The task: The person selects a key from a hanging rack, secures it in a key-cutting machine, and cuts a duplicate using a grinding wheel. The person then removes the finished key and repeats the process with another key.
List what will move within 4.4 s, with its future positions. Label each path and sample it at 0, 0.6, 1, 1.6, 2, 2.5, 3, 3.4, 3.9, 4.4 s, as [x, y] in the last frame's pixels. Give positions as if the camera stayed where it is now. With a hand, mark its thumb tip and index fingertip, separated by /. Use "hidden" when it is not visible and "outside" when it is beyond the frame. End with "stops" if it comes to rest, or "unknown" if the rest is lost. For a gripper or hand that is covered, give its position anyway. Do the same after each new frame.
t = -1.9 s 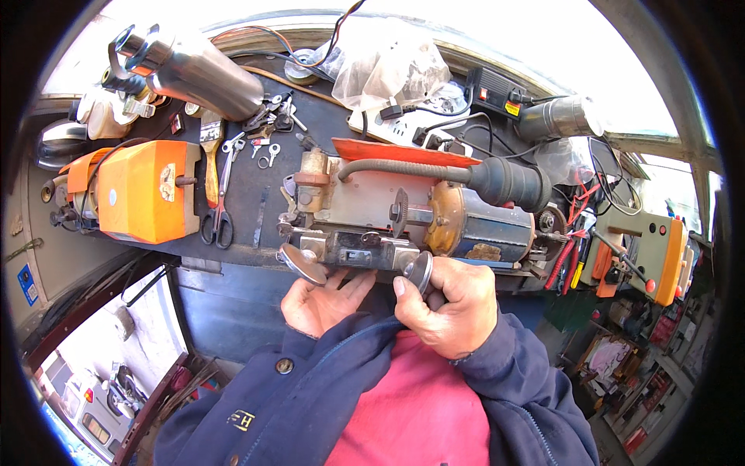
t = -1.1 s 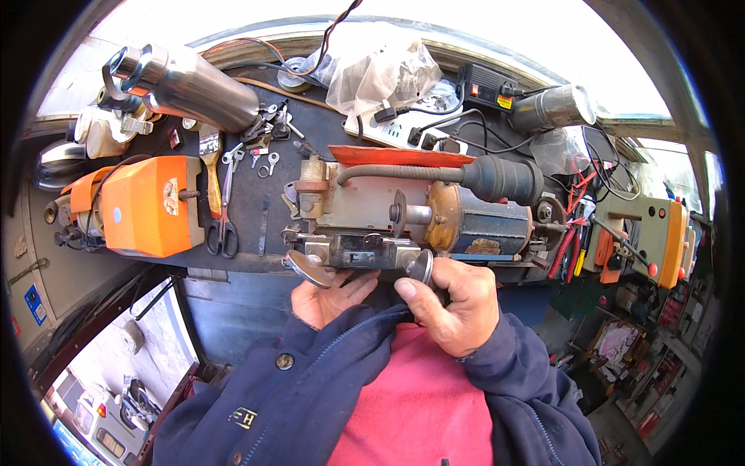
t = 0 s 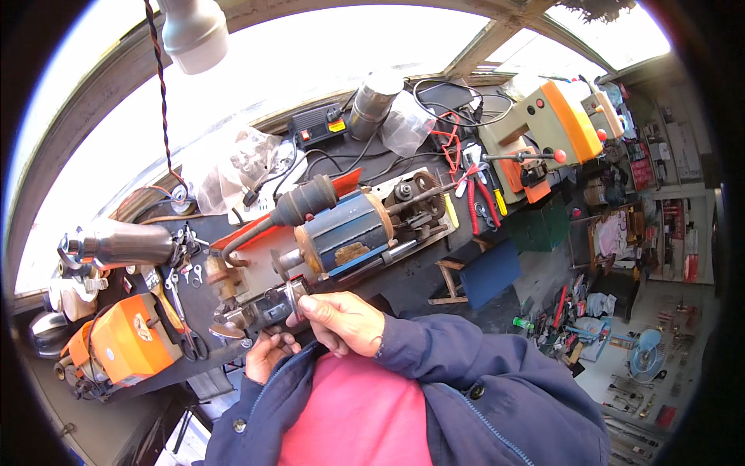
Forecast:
oval metal clamp knob: [292, 302] [288, 287] [288, 283] [285, 281] [276, 279] [273, 278] [280, 275] [286, 274] [281, 278] [277, 282]
left hand: [272, 337]/[275, 325] [265, 344]/[275, 336] [257, 349]/[270, 342] [254, 356]/[265, 348] [264, 367]/[274, 359] [267, 369]/[277, 360] [242, 363]/[252, 358] [234, 361]/[245, 358] [245, 360]/[255, 357] [258, 369]/[268, 364]
right hand: [305, 297]/[294, 326] [301, 298]/[283, 315] [300, 301]/[279, 308] [294, 304]/[276, 307] [288, 306]/[271, 306] [287, 305]/[269, 300] [285, 300]/[267, 300] [295, 300]/[267, 299] [305, 289]/[266, 301] [300, 288]/[267, 306]

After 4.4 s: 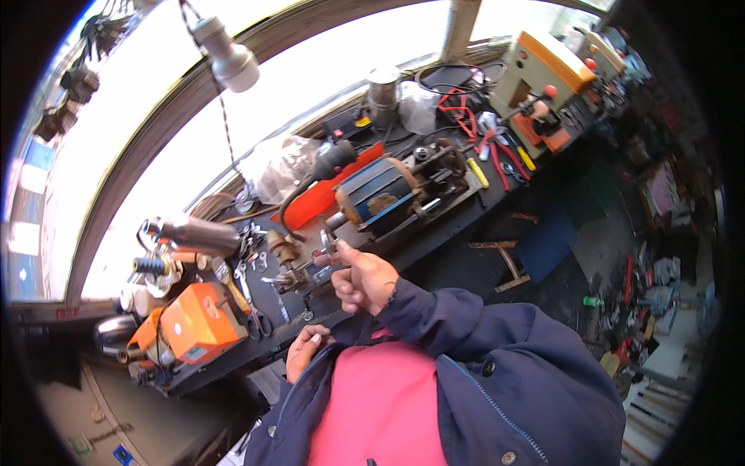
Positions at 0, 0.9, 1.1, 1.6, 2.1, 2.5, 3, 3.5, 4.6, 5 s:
silver round-headed key: hidden [314, 254] [312, 253] [312, 246] [317, 269] [321, 287] [326, 308] [279, 315] stops
dull metal key with ring: [307, 310] [307, 310] [307, 310] [307, 310] [307, 310] [307, 310] [307, 310] [307, 310] [339, 312] [348, 301]
left hand: [316, 335]/[326, 331] [331, 301]/[320, 273] [329, 294]/[317, 267] [326, 281]/[315, 258] [313, 264]/[320, 247] [315, 257]/[322, 250] [317, 300]/[332, 295] [294, 314]/[284, 308] [328, 315]/[326, 312] [333, 297]/[347, 293]
right hand: [343, 239]/[318, 263] [340, 248]/[322, 271] [344, 249]/[325, 272] [338, 253]/[326, 272] [316, 269]/[340, 255] [329, 259]/[332, 238] [343, 260]/[333, 224] [357, 300]/[350, 292] [345, 308]/[344, 303] [352, 298]/[358, 296]

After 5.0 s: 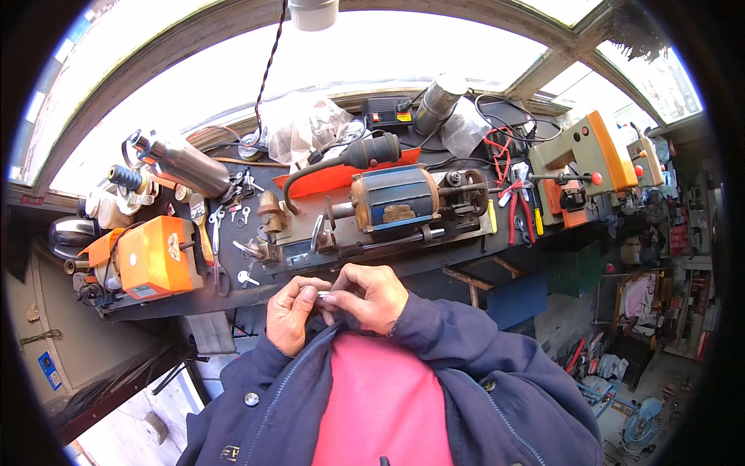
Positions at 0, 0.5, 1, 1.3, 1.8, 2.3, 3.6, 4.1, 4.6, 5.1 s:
dull metal key with ring: [322, 295] [294, 272] [308, 260] [323, 286] [345, 257] [350, 230] [335, 226] [340, 242] [317, 284] [318, 282]
left hand: [311, 289]/[326, 288] [291, 278]/[299, 255] [295, 263]/[306, 251] [313, 283]/[317, 286] [328, 293]/[339, 292] [300, 301]/[312, 302] [294, 291]/[305, 296] [312, 295]/[321, 297] [310, 289]/[321, 294] [306, 286]/[308, 276]
right hand: [331, 299]/[337, 297] [330, 292]/[339, 293] [347, 275]/[347, 279] [332, 283]/[326, 281] [348, 262]/[342, 261] [357, 233]/[354, 238] [342, 223]/[341, 229] [340, 252]/[331, 247] [323, 277]/[317, 273] [330, 283]/[328, 279]

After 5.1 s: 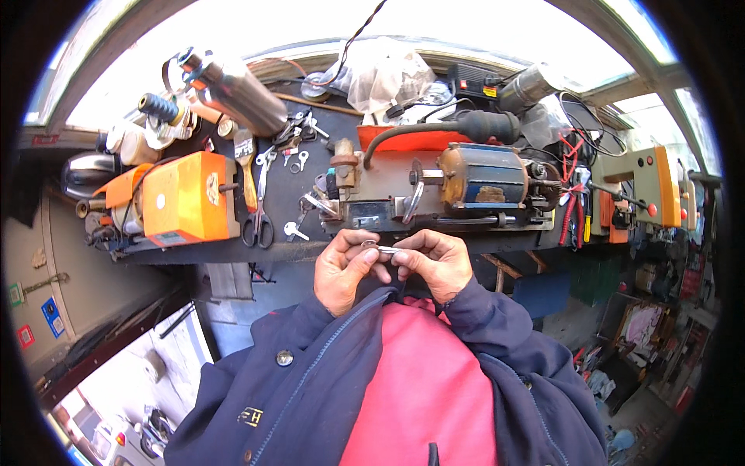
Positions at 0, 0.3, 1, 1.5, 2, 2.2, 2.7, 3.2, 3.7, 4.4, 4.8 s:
dull metal key with ring: [382, 248] [383, 252] [374, 216] [395, 205] [392, 208] [389, 208] [386, 208] [388, 207] [388, 214] [405, 207] [406, 207]
key-cutting machine clamp carriage: [368, 216] [368, 216] [368, 216] [373, 213] [366, 209] [364, 208] [365, 209] [364, 207] [365, 219] [391, 215] [391, 212]
oval metal clamp knob: [413, 203] [413, 203] [412, 203] [414, 204] [401, 194] [402, 197] [409, 197] [411, 203] [415, 246] [444, 232] [445, 222]
left hand: [372, 252]/[375, 241] [376, 254]/[379, 246] [366, 221]/[375, 206] [387, 208]/[403, 199] [383, 205]/[402, 204] [382, 203]/[401, 205] [378, 203]/[393, 202] [375, 202]/[392, 200] [380, 211]/[393, 206] [403, 209]/[408, 198] [403, 206]/[408, 200]
right hand: [400, 253]/[396, 248] [403, 254]/[399, 247] [408, 227]/[427, 213] [433, 220]/[426, 205] [412, 231]/[425, 200] [419, 222]/[441, 213] [411, 224]/[429, 239] [407, 195]/[401, 241] [400, 244]/[396, 267] [430, 227]/[422, 257] [430, 217]/[428, 255]

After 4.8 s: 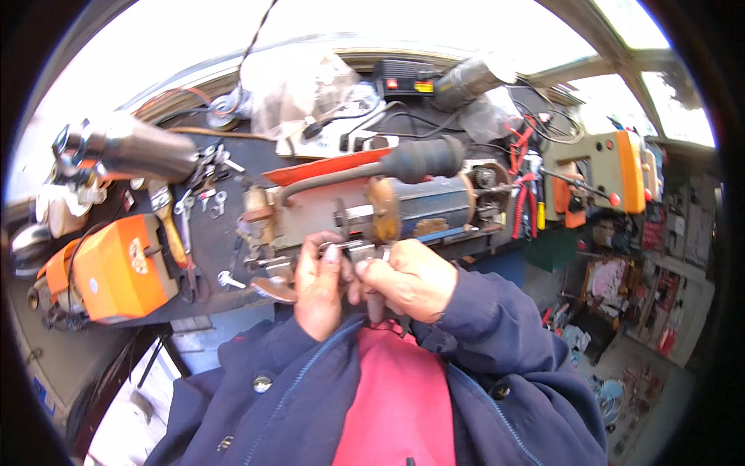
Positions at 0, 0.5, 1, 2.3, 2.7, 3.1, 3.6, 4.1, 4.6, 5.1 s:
oval metal clamp knob: [378, 285] [384, 283] [382, 282] [385, 270] [381, 268] [380, 267] [376, 263] [376, 274] [369, 287] [370, 307]
left hand: [333, 247]/[338, 236] [339, 246]/[347, 238] [340, 246]/[348, 238] [341, 247]/[347, 239] [340, 247]/[347, 239] [341, 248]/[347, 240] [340, 248]/[346, 240] [338, 248]/[344, 233] [335, 267]/[322, 234] [366, 290]/[347, 245]
right hand: [362, 268]/[368, 303] [368, 266]/[380, 304] [370, 266]/[372, 301] [362, 275]/[379, 309] [373, 285]/[405, 288] [375, 287]/[405, 286] [369, 275]/[398, 294] [370, 258]/[367, 307] [357, 266]/[367, 314] [357, 301]/[372, 323]

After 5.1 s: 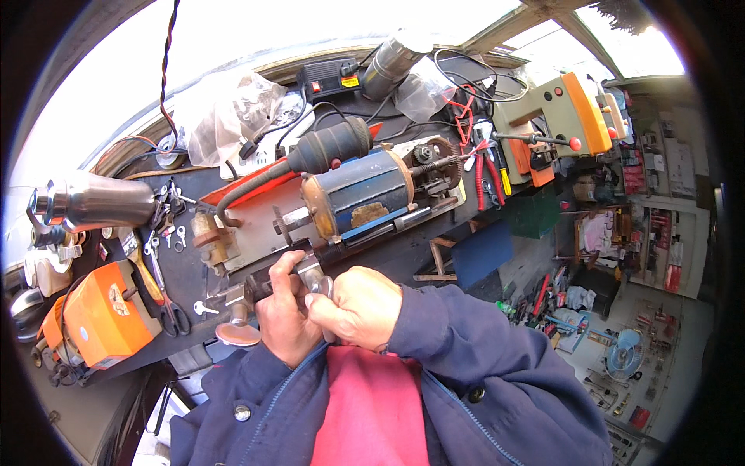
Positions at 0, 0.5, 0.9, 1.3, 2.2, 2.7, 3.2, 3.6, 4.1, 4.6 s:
oval metal clamp knob: [327, 308] [323, 298] [322, 298] [315, 291] [309, 270] [317, 269] [318, 272] [317, 272] stops
left hand: [327, 293]/[295, 251] [331, 288]/[298, 250] [329, 290]/[297, 250] [323, 293]/[293, 253] [258, 306]/[281, 284] [247, 308]/[270, 282] [240, 304]/[261, 277] [230, 300]/[258, 275] [255, 301]/[276, 279] [273, 315]/[275, 301]
right hand: [309, 303]/[335, 323] [304, 297]/[332, 314] [314, 293]/[319, 330] [310, 281]/[309, 319] [336, 227]/[274, 295] [339, 226]/[286, 283] [333, 232]/[289, 288] [333, 232]/[289, 288] [340, 228]/[282, 290] [343, 234]/[274, 295]

